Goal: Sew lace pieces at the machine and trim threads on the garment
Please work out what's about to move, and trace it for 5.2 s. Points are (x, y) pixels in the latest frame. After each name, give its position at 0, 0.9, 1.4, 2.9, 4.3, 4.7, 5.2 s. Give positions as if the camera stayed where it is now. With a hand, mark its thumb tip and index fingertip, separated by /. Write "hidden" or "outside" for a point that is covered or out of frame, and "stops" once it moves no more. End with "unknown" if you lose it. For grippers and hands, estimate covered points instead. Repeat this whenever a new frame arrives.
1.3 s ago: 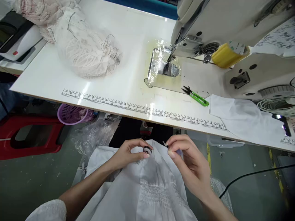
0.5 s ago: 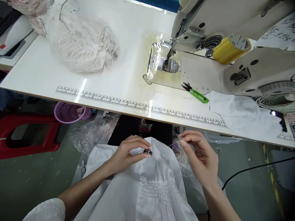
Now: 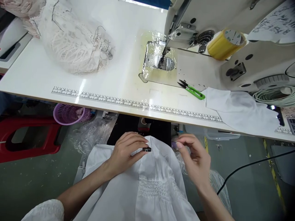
metal bobbin case: (147, 149) (148, 146) (147, 145) (145, 145) (250, 108) (245, 106) hidden
white fabric scrap: (240, 112) (240, 112) (240, 112) (240, 112) outside (289, 110) (254, 100)
left hand: (147, 150)/(149, 147) (146, 145)/(149, 145) (144, 146)/(147, 149) (148, 148)/(147, 145) (263, 112)/(245, 112) (252, 108)/(241, 110) (252, 101)/(240, 105)
right hand: (178, 143)/(177, 144) (152, 150)/(160, 161) (148, 148)/(153, 161) (159, 145)/(158, 148) (264, 102)/(245, 97) (265, 103)/(251, 105) (246, 103)/(243, 96)

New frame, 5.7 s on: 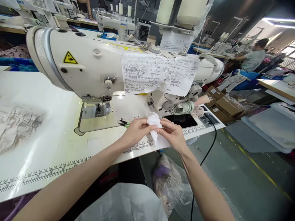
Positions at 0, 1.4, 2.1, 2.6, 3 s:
metal bobbin case: hidden (151, 123) (154, 122) (136, 130) (109, 207)
white fabric scrap: (154, 125) (164, 125) (159, 139) (164, 128) (164, 128)
left hand: (159, 125)/(158, 127) (154, 124)/(153, 124) (154, 123)/(157, 122) (136, 131)/(139, 129) (111, 206)/(115, 204)
right hand: (155, 129)/(153, 124) (168, 116)/(163, 115) (157, 125)/(156, 125) (141, 145)/(139, 132) (116, 170)/(121, 172)

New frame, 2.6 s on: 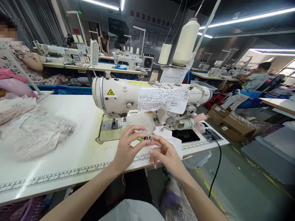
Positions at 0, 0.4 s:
metal bobbin case: (147, 138) (129, 194)
left hand: (147, 139)/(150, 137) (131, 195)/(133, 192)
right hand: (152, 148)/(149, 140) (134, 166)/(136, 171)

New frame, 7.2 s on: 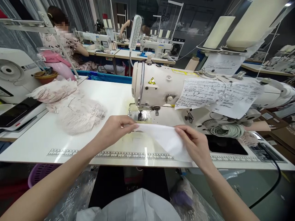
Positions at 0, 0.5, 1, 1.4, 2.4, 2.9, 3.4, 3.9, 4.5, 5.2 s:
white fabric scrap: (166, 139) (150, 144) (150, 139) (155, 146) (153, 142) (152, 140) (150, 138) (147, 137) (145, 134) (145, 132)
left hand: (138, 126)/(138, 130) (132, 127)/(130, 125) (126, 136)/(123, 138) (140, 130)/(142, 124) (135, 123)/(139, 116) (135, 121)/(139, 115) (134, 120)/(138, 122) (132, 120)/(134, 124) (132, 120)/(135, 123) (132, 119)/(135, 120)
right hand: (174, 131)/(171, 134) (151, 131)/(149, 130) (157, 127)/(153, 129) (148, 126)/(143, 123) (146, 123)/(143, 116) (150, 122)/(144, 119) (150, 123)/(144, 123) (144, 126)/(141, 125) stops

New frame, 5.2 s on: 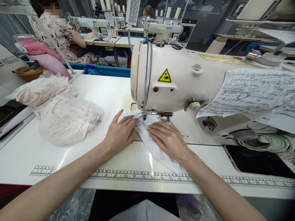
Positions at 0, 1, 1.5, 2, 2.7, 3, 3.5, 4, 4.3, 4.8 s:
white fabric scrap: (150, 142) (153, 132) (157, 123) (180, 123) (180, 145) (193, 145) (197, 145) (178, 157) (177, 164) (177, 167)
green thread snips: hidden hidden (180, 148) (180, 148) (180, 148) (180, 148) (186, 167) (191, 142) (182, 149) (186, 144)
left hand: (134, 127)/(138, 127) (143, 134)/(144, 129) (143, 136)/(145, 127) (142, 134)/(144, 130) (158, 164)/(167, 152) (173, 142)/(172, 146) (177, 136)/(175, 139) (166, 167)/(169, 167) (167, 176)/(164, 170) (158, 163)/(165, 163)
right hand: (151, 134)/(147, 130) (162, 129)/(154, 127) (174, 117)/(171, 120) (195, 116)/(196, 117) (218, 157)/(206, 146) (187, 170)/(176, 161) (200, 167)/(190, 168) (186, 145)/(176, 134) (173, 150)/(172, 151) (175, 131)/(164, 131)

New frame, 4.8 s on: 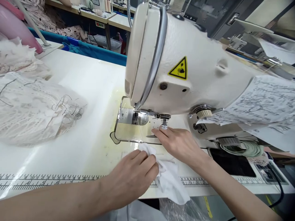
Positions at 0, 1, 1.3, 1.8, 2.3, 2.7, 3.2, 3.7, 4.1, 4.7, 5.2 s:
white fabric scrap: (167, 174) (169, 183) (173, 191) outside outside outside outside outside outside outside outside
green thread snips: (176, 146) (184, 138) (189, 139) stops
left hand: (146, 167)/(153, 166) (155, 169)/(158, 169) (164, 181)/(168, 173) (190, 194)/(185, 188) (194, 200)/(174, 203) (193, 198)/(173, 203) (184, 220)/outside outside outside outside outside
right hand: (168, 133)/(156, 131) (182, 139)/(178, 128) (179, 168)/(175, 171) (221, 197)/(205, 188) (230, 201)/(211, 187) (222, 194)/(205, 184) (207, 216)/outside outside outside outside outside

